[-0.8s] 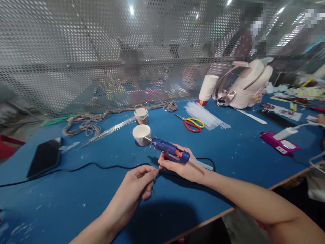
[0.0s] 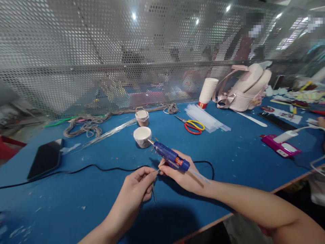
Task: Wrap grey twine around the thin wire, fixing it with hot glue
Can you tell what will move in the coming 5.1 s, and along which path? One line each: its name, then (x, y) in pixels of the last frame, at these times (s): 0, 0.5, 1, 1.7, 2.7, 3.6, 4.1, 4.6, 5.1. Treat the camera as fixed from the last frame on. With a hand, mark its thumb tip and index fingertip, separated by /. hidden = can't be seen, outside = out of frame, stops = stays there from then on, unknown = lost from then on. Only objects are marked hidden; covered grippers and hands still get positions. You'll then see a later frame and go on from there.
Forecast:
blue hot glue gun: (171, 156) (171, 156) (173, 151) (172, 152) (172, 152) (175, 159) (176, 148) (174, 150) (173, 148)
thin wire wrapped with grey twine: (157, 174) (157, 173) (156, 171) (159, 170) (156, 173) (143, 162) (162, 172) (158, 169) (157, 169)
left hand: (160, 170)/(158, 176) (160, 170)/(158, 176) (158, 170)/(157, 175) (159, 169)/(156, 177) (154, 171)/(155, 182) (141, 164)/(144, 176) (160, 179)/(163, 187) (158, 168)/(155, 173) (156, 169)/(155, 175)
right hand: (161, 168)/(162, 165) (162, 167)/(162, 163) (161, 162)/(164, 159) (161, 162)/(162, 162) (161, 164)/(161, 162) (164, 169)/(165, 166) (164, 160)/(166, 162) stops

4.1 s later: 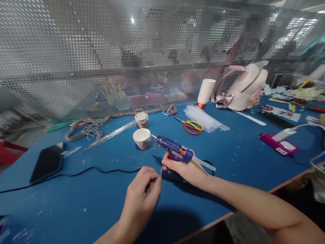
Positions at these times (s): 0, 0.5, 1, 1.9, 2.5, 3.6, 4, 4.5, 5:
blue hot glue gun: (174, 148) (173, 150) (171, 148) (168, 173) (167, 173) (166, 173) (166, 174) (167, 173) (166, 176)
thin wire wrapped with grey twine: (161, 173) (157, 170) (157, 169) (141, 162) stops
left hand: (159, 179)/(162, 187) (157, 168)/(154, 174) (155, 170)/(154, 175) (138, 164)/(137, 168) (138, 163)/(138, 168) (138, 165)/(135, 171) (138, 165)/(136, 171) stops
right hand: (163, 161)/(165, 162) (163, 162)/(164, 159) (161, 160)/(163, 160) (165, 181)/(171, 183) (165, 180)/(172, 181) (164, 181)/(168, 181) (165, 182)/(170, 182) stops

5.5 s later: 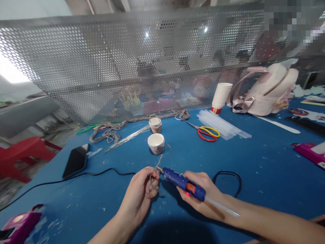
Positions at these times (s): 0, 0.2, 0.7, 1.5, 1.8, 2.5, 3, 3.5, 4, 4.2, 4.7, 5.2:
blue hot glue gun: (182, 183) (184, 180) (183, 180) (182, 183) (184, 179) (184, 177) (184, 180) (190, 159) (188, 143) (188, 145) (189, 147) (189, 147)
left hand: (155, 169)/(154, 177) (156, 169)/(153, 177) (155, 168)/(154, 177) (156, 168)/(154, 177) (155, 168)/(153, 177) (154, 169)/(153, 178) (155, 169)/(153, 177) (152, 168)/(150, 177) (153, 168)/(152, 177) (154, 168)/(154, 178) (155, 168)/(156, 180) (156, 172)/(160, 188)
right hand: (181, 192)/(187, 192) (182, 188)/(188, 190) (181, 188)/(187, 191) (180, 189)/(187, 192) (181, 186)/(187, 189) (182, 185)/(188, 189) (181, 187)/(188, 190) (191, 168)/(194, 167) (186, 147)/(187, 150) (187, 150)/(190, 152) (198, 160)/(197, 159) (155, 176)/(162, 179)

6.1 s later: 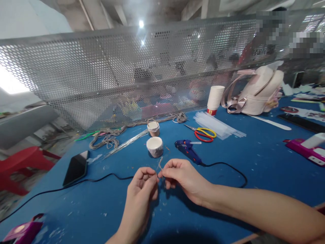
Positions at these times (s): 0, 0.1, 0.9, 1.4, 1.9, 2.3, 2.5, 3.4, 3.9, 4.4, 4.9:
thin wire wrapped with grey twine: (159, 169) (160, 169) (157, 169) (158, 170) (158, 172) (155, 172) (155, 172) (153, 172) (153, 171) (153, 170) (155, 172)
left hand: (157, 173)/(153, 174) (157, 173)/(153, 173) (158, 171)/(154, 179) (158, 173)/(155, 180) (159, 175)/(155, 183) (156, 176)/(153, 184) (156, 176)/(152, 184) (154, 175)/(152, 183) (154, 173)/(152, 181) stops

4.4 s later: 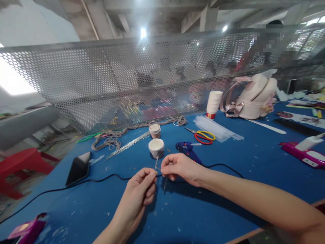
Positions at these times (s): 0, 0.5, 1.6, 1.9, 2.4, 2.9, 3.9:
right hand: (161, 174)/(164, 171) (161, 174)/(163, 172) (159, 174)/(160, 175) (160, 175)/(161, 175) (160, 185)/(157, 184) (157, 200)/(154, 199) (165, 162)/(166, 168)

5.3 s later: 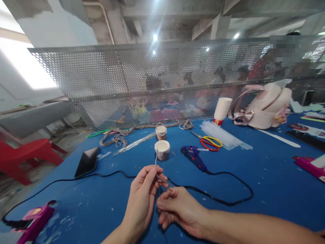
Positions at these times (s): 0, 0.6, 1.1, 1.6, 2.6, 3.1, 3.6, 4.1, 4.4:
blue hot glue gun: (192, 155) (192, 155) (192, 155) (192, 151) (195, 176) (193, 178) stops
thin wire wrapped with grey twine: (156, 174) (158, 181) (158, 173) (167, 173) (168, 177) (170, 173) stops
left hand: (156, 169)/(159, 172) (159, 168)/(163, 174) (161, 165)/(161, 171) (170, 168)/(170, 173) stops
right hand: (155, 204)/(160, 206) (154, 214)/(156, 215) (194, 174)/(200, 182) (193, 160)/(191, 156) (196, 188)/(195, 187) (196, 188)/(195, 188) stops

